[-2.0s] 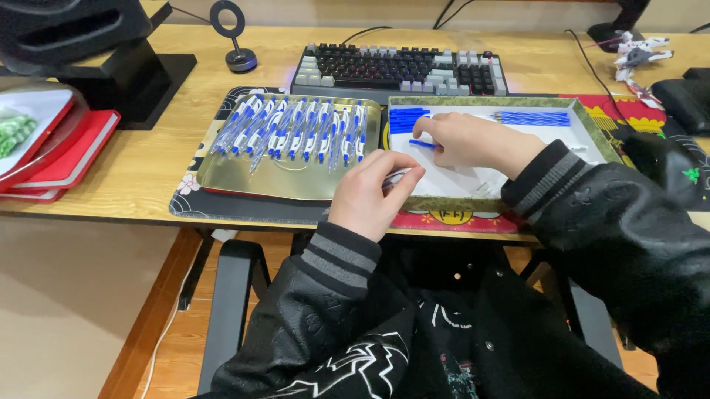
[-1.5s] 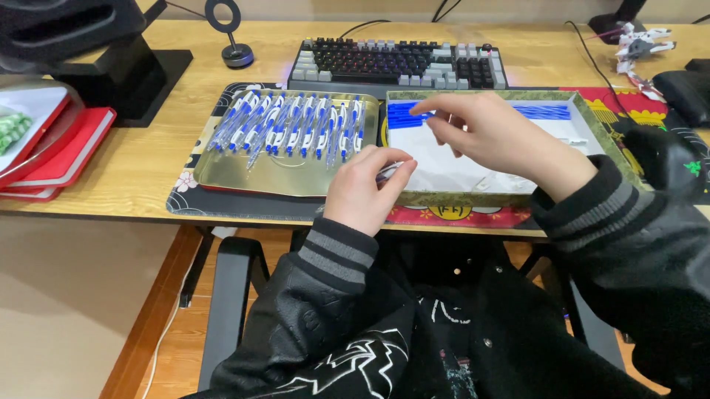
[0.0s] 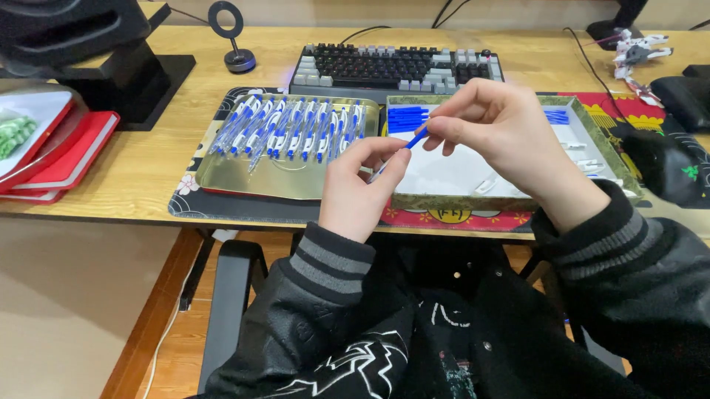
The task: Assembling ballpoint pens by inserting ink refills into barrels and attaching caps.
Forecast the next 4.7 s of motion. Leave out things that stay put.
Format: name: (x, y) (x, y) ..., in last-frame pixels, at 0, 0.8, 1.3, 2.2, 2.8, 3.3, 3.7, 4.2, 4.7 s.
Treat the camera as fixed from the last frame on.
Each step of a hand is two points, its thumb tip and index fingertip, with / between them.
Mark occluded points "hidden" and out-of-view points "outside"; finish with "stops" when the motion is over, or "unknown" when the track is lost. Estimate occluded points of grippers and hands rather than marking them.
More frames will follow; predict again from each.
clear pen barrel with white clip: (375, 174) (377, 176) (371, 194) (360, 204) (358, 198) (338, 185) (287, 123) (272, 131) hidden
blue pen plunger cap: (418, 137) (408, 150) (371, 165) (331, 155) (326, 150) (305, 143) (251, 121) hidden hidden
left hand: (402, 153)/(408, 150) (409, 158)/(412, 149) (365, 129)/(392, 157) (317, 127)/(336, 182) (317, 131)/(334, 173) (295, 123)/(316, 159) (271, 107)/(274, 99) (275, 143)/(276, 128) (289, 147)/(292, 140)
right hand: (430, 125)/(437, 128) (418, 152)/(416, 159) (641, 105)/(647, 107) (659, 132)/(662, 128) (662, 135)/(666, 126) (651, 136)/(663, 127) (648, 137)/(666, 126) stops

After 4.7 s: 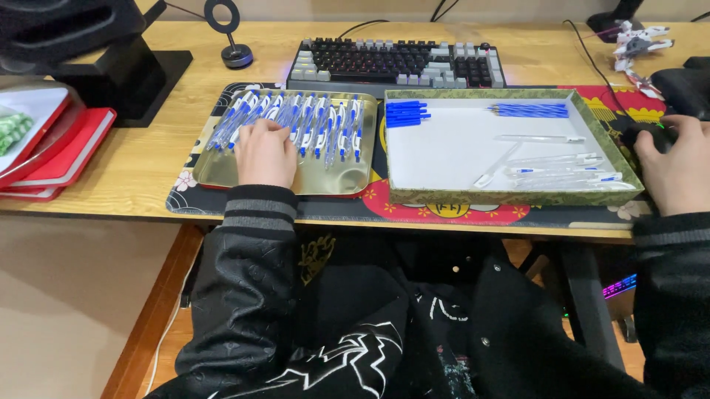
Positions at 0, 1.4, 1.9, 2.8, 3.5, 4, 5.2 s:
clear pen barrel with white clip: hidden hidden (548, 163) (535, 129) (375, 127) (368, 126) (365, 132)
left hand: (287, 142)/(289, 135) (319, 143)/(312, 129) (320, 148)/(319, 138) (333, 146)/(344, 139) (346, 133)/(346, 117) (338, 130)/(340, 116) (331, 127)/(338, 121)
right hand: (646, 133)/(668, 119) (528, 157)/(523, 149) (530, 162)/(529, 164) (517, 132)/(514, 134) (420, 160)/(413, 156) (397, 193)/(394, 182) (401, 183)/(400, 177)

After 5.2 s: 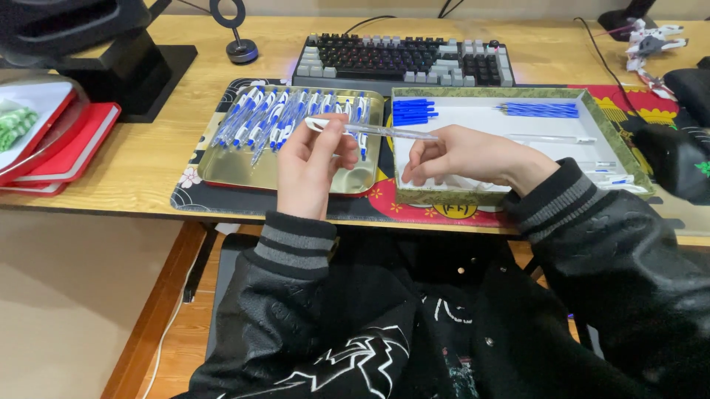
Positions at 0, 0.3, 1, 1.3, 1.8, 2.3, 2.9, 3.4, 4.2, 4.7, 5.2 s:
clear pen barrel with white clip: (373, 130) (353, 139) (343, 146) (338, 149) (351, 163) (359, 164) (361, 164) (362, 163) (356, 163) stops
small metal spring: hidden hidden (408, 164) (401, 173) (410, 112) (396, 138) (398, 137) hidden hidden hidden hidden
left hand: (339, 124)/(346, 117) (314, 119)/(330, 121) (307, 116)/(321, 121) (314, 119)/(330, 110) (381, 147)/(394, 140) (391, 146)/(399, 146) (389, 148)/(399, 147) (387, 146)/(396, 142) (380, 144)/(391, 142) stops
right hand: (408, 181)/(407, 175) (414, 167)/(408, 170) (412, 165)/(408, 161) (405, 173)/(402, 169) (417, 104)/(421, 106) (402, 133)/(406, 137) (404, 129)/(409, 131) (413, 129)/(407, 108) (525, 116)/(527, 129) (527, 118)/(532, 130) (525, 117)/(529, 114)

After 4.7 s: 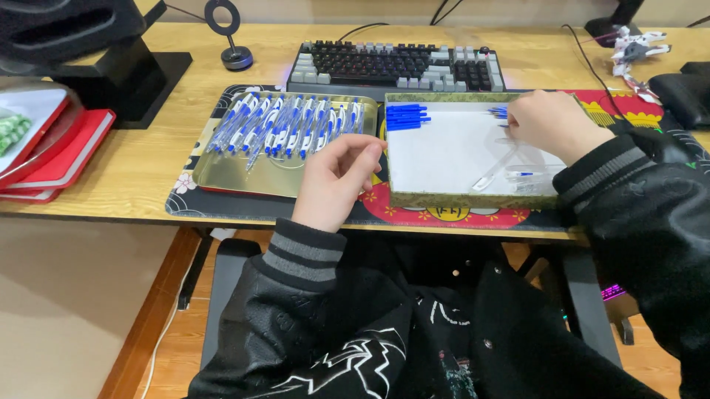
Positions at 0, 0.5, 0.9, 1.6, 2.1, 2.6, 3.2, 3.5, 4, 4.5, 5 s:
clear pen barrel with white clip: (349, 166) (350, 166) (365, 172) (361, 173) (366, 173) (360, 169) (362, 174) stops
blue ink refill: hidden (530, 115) (439, 158) (446, 147) (405, 159) (364, 167) (367, 171) stops
blue pen plunger cap: hidden hidden hidden hidden hidden hidden hidden hidden (411, 128) (420, 140) (412, 149)
left hand: (375, 148)/(384, 147) (376, 151)/(383, 146) (394, 162)/(396, 154) (387, 162)/(391, 162) (395, 165)/(399, 160) (385, 161)/(391, 152) (389, 166)/(391, 157) (389, 166)/(393, 157) (391, 168)/(393, 157) stops
right hand: (518, 122)/(523, 134) (516, 121)/(520, 118) (429, 162)/(418, 161) (455, 149)/(440, 144) (428, 173)/(402, 147) (398, 167)/(389, 146) (396, 160)/(389, 139) (398, 160)/(394, 142) (417, 140)/(413, 134) (417, 152)/(418, 144) (407, 159)/(387, 144)

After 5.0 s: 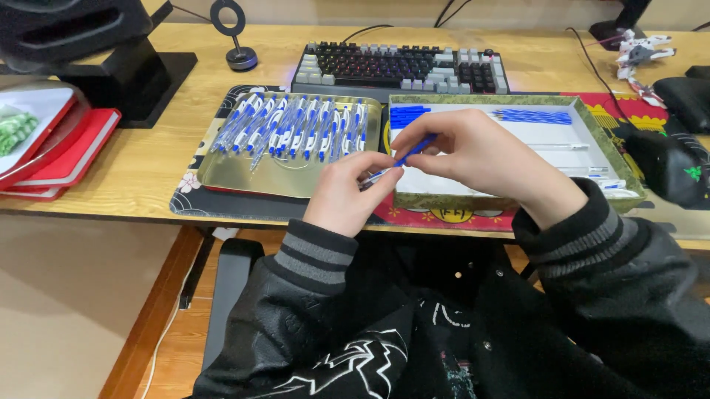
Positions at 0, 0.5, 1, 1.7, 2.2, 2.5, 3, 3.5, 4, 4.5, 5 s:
clear pen barrel with white clip: (369, 178) (359, 170) (362, 174) (363, 175) (374, 177) (390, 179) (410, 199) (418, 188) (425, 201) (434, 191) (320, 152)
blue ink refill: (372, 177) (362, 167) (364, 172) (365, 173) hidden hidden hidden hidden hidden hidden hidden
blue pen plunger cap: (416, 151) (400, 143) (406, 142) (397, 151) (409, 164) (425, 166) (456, 208) (464, 185) (474, 203) (477, 179) (347, 122)
left hand: (399, 168)/(398, 160) (389, 157)/(389, 146) (393, 157)/(395, 146) (394, 158)/(396, 149) (406, 168)/(410, 160) (408, 182)/(406, 166) (434, 210)/(440, 197) (437, 193)/(440, 182) (452, 210)/(450, 196) (451, 192)/(453, 185) (335, 141)/(333, 145)
right hand: (411, 161)/(391, 145) (415, 139)/(407, 132) (412, 140)/(406, 128) (406, 146)/(410, 143) (417, 165)/(409, 160) (436, 161)/(428, 157) (464, 213)/(443, 202) (507, 177)/(456, 174) (483, 195)/(464, 196) (493, 170)/(466, 171) (515, 156)/(490, 162)

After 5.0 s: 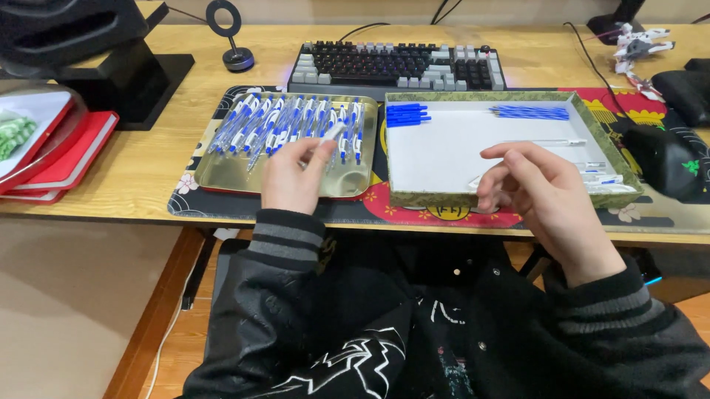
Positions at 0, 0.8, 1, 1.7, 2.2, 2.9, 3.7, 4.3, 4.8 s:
clear pen barrel with white clip: (315, 152) (275, 130) hidden hidden hidden hidden hidden hidden hidden
left hand: (330, 141)/(329, 145) (289, 151)/(292, 133) (296, 149)/(301, 136) (323, 138)/(308, 132) (327, 136)/(312, 124) (362, 163)/(348, 139) (360, 169)/(351, 155) (360, 173)/(354, 165) (358, 174)/(354, 168)
right hand: (509, 154)/(484, 160) (550, 140)/(531, 144) (545, 143)/(527, 147) (662, 113)/(645, 117) (642, 140)/(648, 124) (607, 126)/(607, 119) (638, 144)/(645, 134) (641, 144)/(649, 129) (646, 136)/(654, 119)

